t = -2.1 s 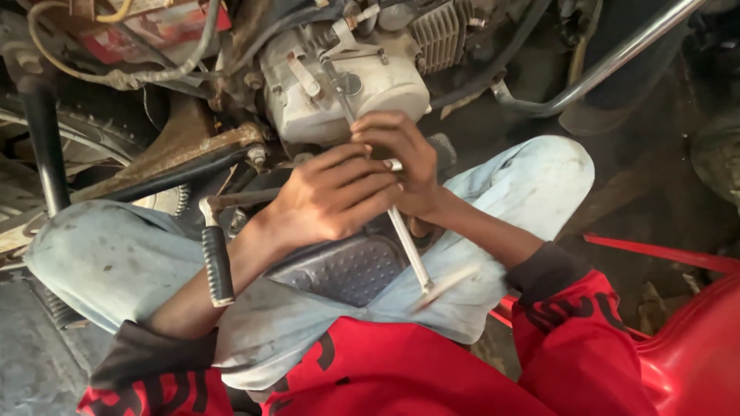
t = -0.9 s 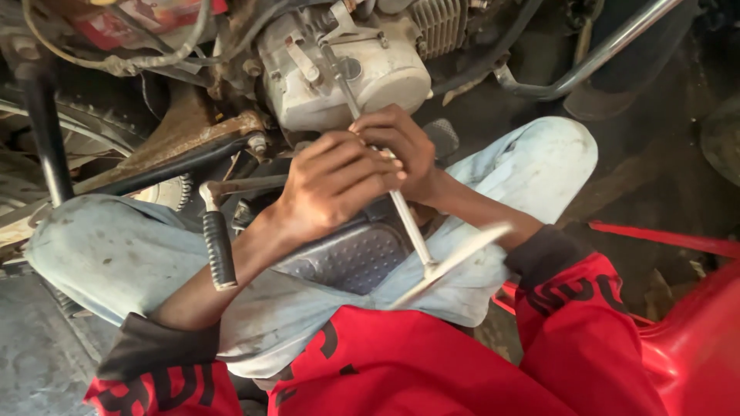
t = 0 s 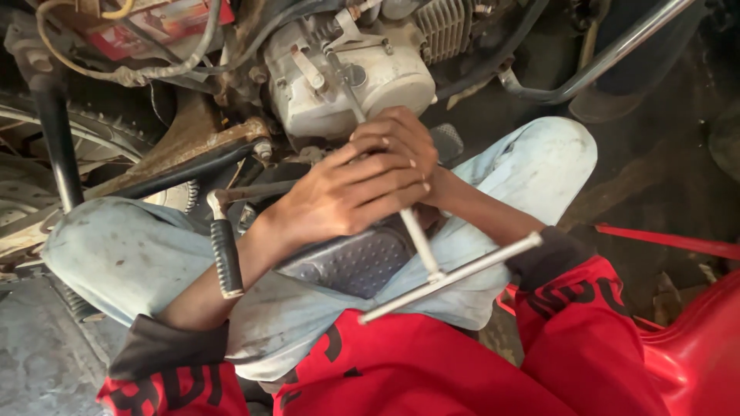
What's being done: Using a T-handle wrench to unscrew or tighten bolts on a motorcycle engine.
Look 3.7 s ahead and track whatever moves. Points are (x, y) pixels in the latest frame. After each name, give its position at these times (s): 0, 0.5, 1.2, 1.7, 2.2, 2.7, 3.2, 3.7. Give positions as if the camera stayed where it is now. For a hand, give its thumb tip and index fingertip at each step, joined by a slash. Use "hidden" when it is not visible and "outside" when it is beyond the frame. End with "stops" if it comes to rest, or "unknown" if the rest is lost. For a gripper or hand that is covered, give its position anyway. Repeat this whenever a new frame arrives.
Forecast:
steel T-handle socket wrench: (397, 191) (392, 189) (398, 192) (405, 191) (412, 185) (414, 188) (388, 199) (400, 191)
left hand: (390, 202)/(418, 189) (392, 192)/(412, 173) (413, 191)/(400, 184) (400, 202)/(419, 188) (399, 196)/(428, 178) (411, 205)/(439, 190) (410, 210)/(425, 186) (398, 202)/(424, 184)
right hand: (357, 154)/(360, 140) (373, 154)/(374, 133) (379, 184)/(370, 147) (370, 163)/(366, 130) (375, 150)/(365, 124) (392, 154)/(385, 149) (379, 168)/(371, 144) (377, 160)/(369, 130)

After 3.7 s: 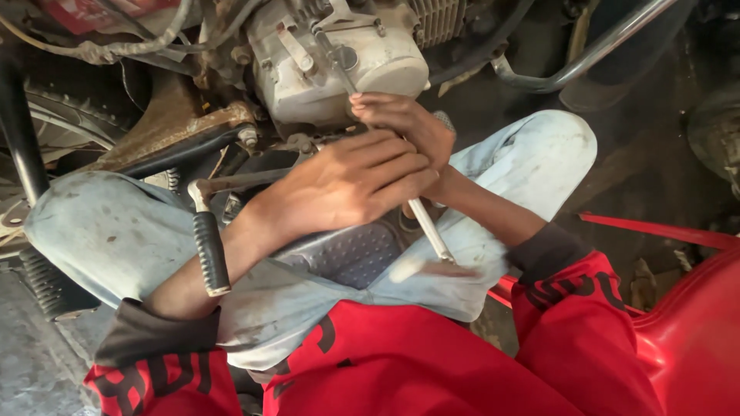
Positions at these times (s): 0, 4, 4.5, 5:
left hand: (398, 190)/(425, 171) (391, 139)/(391, 92) (389, 139)/(389, 88) (372, 166)/(399, 116)
right hand: (376, 146)/(367, 114) outside (567, 64)/(582, 56) unknown

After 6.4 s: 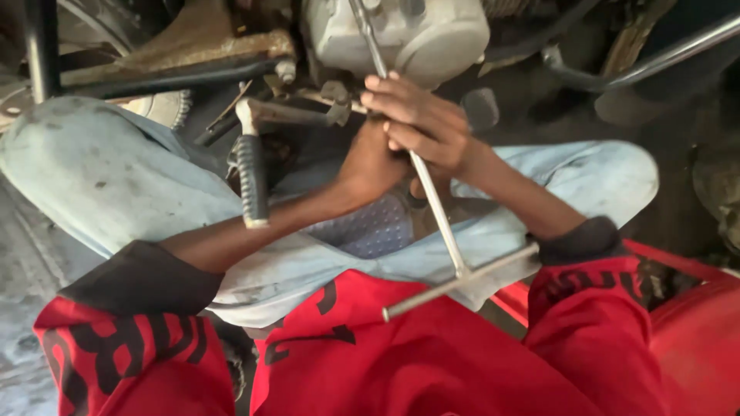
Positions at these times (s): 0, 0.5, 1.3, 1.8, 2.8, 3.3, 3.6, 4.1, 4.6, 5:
steel T-handle socket wrench: (417, 163) (396, 151) (398, 143) (375, 152) (372, 152) (370, 155) (347, 154) (355, 146) (364, 148) (375, 154)
left hand: (419, 158)/(416, 141) (395, 145)/(364, 89) (447, 227)/(446, 207) (431, 255)/(411, 237) (449, 248)/(496, 158) (409, 239)/(468, 203) (382, 272)/(429, 216) (401, 243)/(421, 204) (421, 313)/(452, 193) (378, 243)/(425, 190)
right hand: (383, 137)/(394, 127) (364, 121)/(377, 113) (365, 115)/(364, 102) (337, 138)/(348, 124) (448, 248)/(431, 195) (447, 235)/(433, 222) (400, 245)/(396, 233) (382, 235)/(376, 221) (361, 236)/(384, 206) (394, 211)/(399, 211)

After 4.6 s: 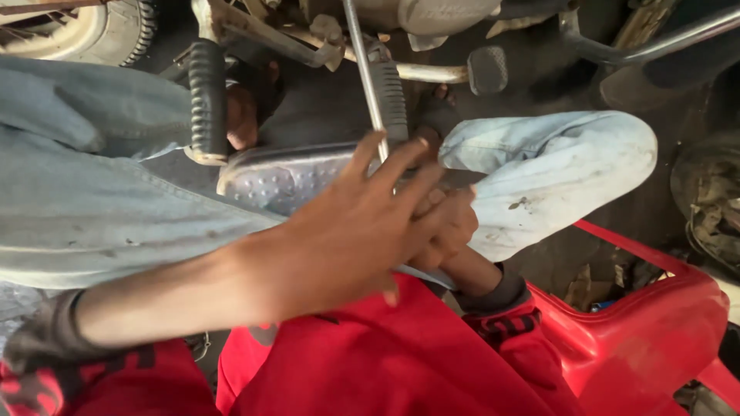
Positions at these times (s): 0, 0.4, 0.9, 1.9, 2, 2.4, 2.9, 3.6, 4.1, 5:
steel T-handle socket wrench: (377, 121) (385, 128) (384, 127) (404, 126) (394, 124) (403, 131) (397, 129) (381, 148) (412, 134) (409, 131)
left hand: (415, 315)/(477, 194) (376, 231)/(440, 181) (371, 231)/(440, 183) (385, 222)/(440, 179) (377, 220)/(429, 191) (418, 251)/(408, 234) (413, 239)/(411, 229) (412, 230)/(402, 220) (356, 246)/(393, 208) (401, 189)/(428, 179)
right hand: (358, 223)/(389, 192) (396, 195)/(402, 197) (389, 205)/(399, 211) (429, 232)/(451, 213) (521, 248)/(515, 198) (561, 232)/(490, 239) (515, 199)/(477, 232) (247, 290)/(278, 283) (343, 306)/(357, 266) (389, 132)/(399, 102)

